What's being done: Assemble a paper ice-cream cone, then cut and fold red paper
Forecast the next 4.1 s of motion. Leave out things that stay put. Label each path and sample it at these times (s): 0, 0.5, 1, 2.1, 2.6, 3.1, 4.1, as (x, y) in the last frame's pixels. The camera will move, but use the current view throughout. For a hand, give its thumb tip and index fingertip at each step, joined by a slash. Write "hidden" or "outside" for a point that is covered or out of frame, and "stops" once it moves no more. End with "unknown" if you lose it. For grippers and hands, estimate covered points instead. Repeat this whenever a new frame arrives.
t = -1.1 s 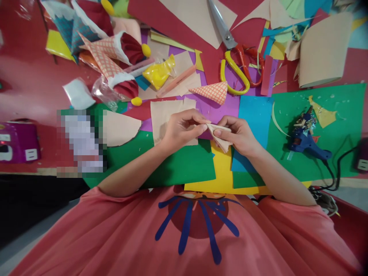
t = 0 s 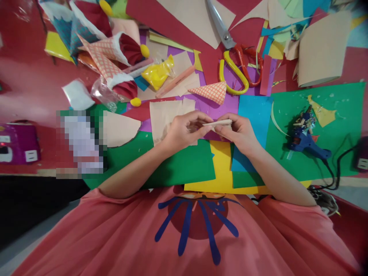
left hand: (215, 129)/(210, 123) (213, 127)/(209, 125) (215, 124)/(207, 122) (209, 120)/(206, 121) (209, 118)/(201, 123) (210, 118)/(203, 122) (213, 124)/(202, 124)
right hand: (213, 126)/(217, 127) (212, 126)/(220, 127) (212, 128)/(220, 129) (214, 125)/(222, 128) (212, 129)/(219, 132) (213, 129)/(209, 117) (215, 130)/(212, 121)

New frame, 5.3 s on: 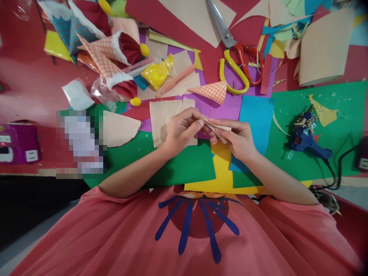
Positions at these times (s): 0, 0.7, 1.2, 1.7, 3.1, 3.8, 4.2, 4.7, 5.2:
folded beige paper wedge: (219, 129) (220, 126) (219, 124) (224, 117) (220, 121) (216, 117) (213, 116) (214, 118) (218, 114)
orange checkered paper cone: (211, 92) (211, 92) (211, 92) (211, 92) (210, 120) (213, 123) (210, 117) stops
left hand: (209, 118)/(205, 121) (210, 118)/(201, 132) (212, 123)/(204, 132) (210, 116)/(209, 122) (211, 129)/(214, 110) (212, 131)/(219, 117) (217, 123)/(214, 110) (216, 125)/(212, 109) (213, 125)/(213, 111)
right hand: (214, 130)/(210, 120) (217, 132)/(211, 125) (214, 128)/(215, 122) (223, 119)/(225, 114) (222, 127)/(222, 126) (217, 123)/(211, 122) (227, 138)/(218, 130) (220, 132)/(208, 122) (214, 134)/(207, 119)

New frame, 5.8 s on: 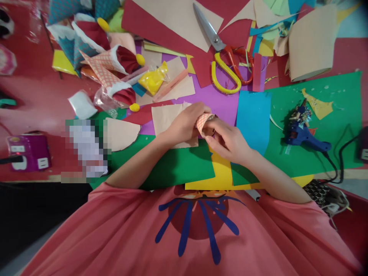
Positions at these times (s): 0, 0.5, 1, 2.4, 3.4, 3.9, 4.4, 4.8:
orange checkered paper cone: (203, 123) (201, 123) (203, 125) (196, 116) (200, 121) stops
left hand: (207, 129)/(208, 120) (212, 126)/(205, 121) (212, 131)/(208, 120) (202, 121)/(201, 110) (207, 127)/(204, 112) (209, 127)/(204, 112) (211, 129)/(206, 115) (210, 130)/(207, 116)
right hand: (206, 137)/(200, 130) (215, 134)/(202, 120) (215, 125)/(209, 114) (198, 115)/(196, 113) (203, 111)/(200, 122) (202, 118)/(201, 122) (204, 119)/(205, 122) (206, 114)/(201, 124)

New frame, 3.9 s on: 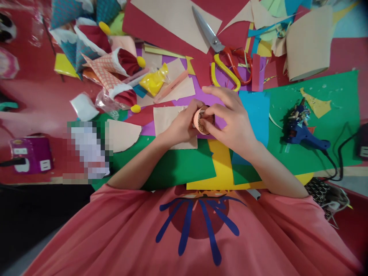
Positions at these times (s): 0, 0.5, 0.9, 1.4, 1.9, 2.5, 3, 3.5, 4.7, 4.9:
left hand: (210, 127)/(204, 112) (211, 129)/(206, 116) (210, 130)/(207, 116) (210, 129)/(207, 116) (211, 126)/(206, 114) (208, 125)/(204, 113) (204, 126)/(205, 117) (207, 127)/(205, 114) (212, 134)/(206, 126) (211, 131)/(203, 123)
right hand: (202, 118)/(202, 122) (204, 119)/(206, 122) (206, 114)/(202, 124) (205, 119)/(200, 123) (205, 119)/(199, 124) (204, 123)/(194, 127) (202, 131)/(203, 135) (200, 133)/(204, 137) (203, 121)/(207, 119) (210, 120)/(205, 125)

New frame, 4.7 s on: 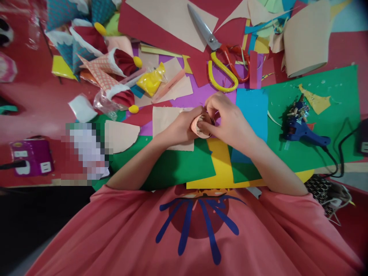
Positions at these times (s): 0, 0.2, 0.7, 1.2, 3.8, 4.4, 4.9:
folded beige paper wedge: (201, 123) (197, 121) (190, 113) (178, 101) hidden hidden hidden
orange checkered paper cone: (199, 126) (197, 124) (192, 113) (180, 101) (197, 113) hidden hidden
square beige paper sheet: (167, 120) (167, 120) (167, 120) (173, 137) (205, 112) (204, 111) (202, 110)
left hand: (210, 133)/(204, 125) (209, 130)/(201, 122) (203, 120)/(195, 114) (193, 103)/(184, 96) (200, 120)/(198, 110) (197, 121)/(201, 111) unknown
right hand: (201, 119)/(205, 117) (207, 118)/(202, 124) (212, 108)/(201, 107) (187, 135)/(183, 130) (200, 124)/(198, 115) (200, 120)/(202, 119) (198, 127)/(204, 121)

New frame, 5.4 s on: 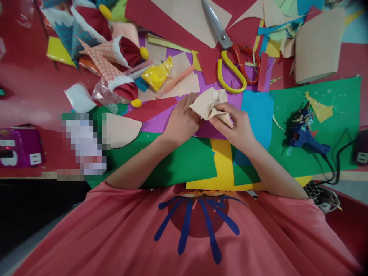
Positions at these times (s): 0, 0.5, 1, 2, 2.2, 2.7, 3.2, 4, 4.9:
orange checkered paper cone: hidden hidden (207, 111) (205, 112) (207, 114) (206, 113) (210, 113) (204, 115) (208, 120)
square beige paper sheet: (210, 105) (213, 109) (217, 99) (215, 100) (217, 104) (218, 107) (221, 106) (217, 110) (222, 105)
left hand: (199, 115)/(206, 105) (201, 114)/(208, 106) (201, 119)/(205, 98) (196, 116)/(204, 102) (202, 121)/(206, 103) (198, 115)/(206, 106) (202, 118)/(211, 103) (206, 116)/(206, 105) (207, 122)/(211, 109)
right hand: (209, 118)/(210, 118) (205, 122)/(212, 121) (213, 109)/(213, 118) (208, 114)/(211, 121) (211, 112)/(221, 128) (209, 112)/(219, 127) (211, 113)/(215, 121) (201, 130)/(203, 118) (211, 119)/(215, 120)

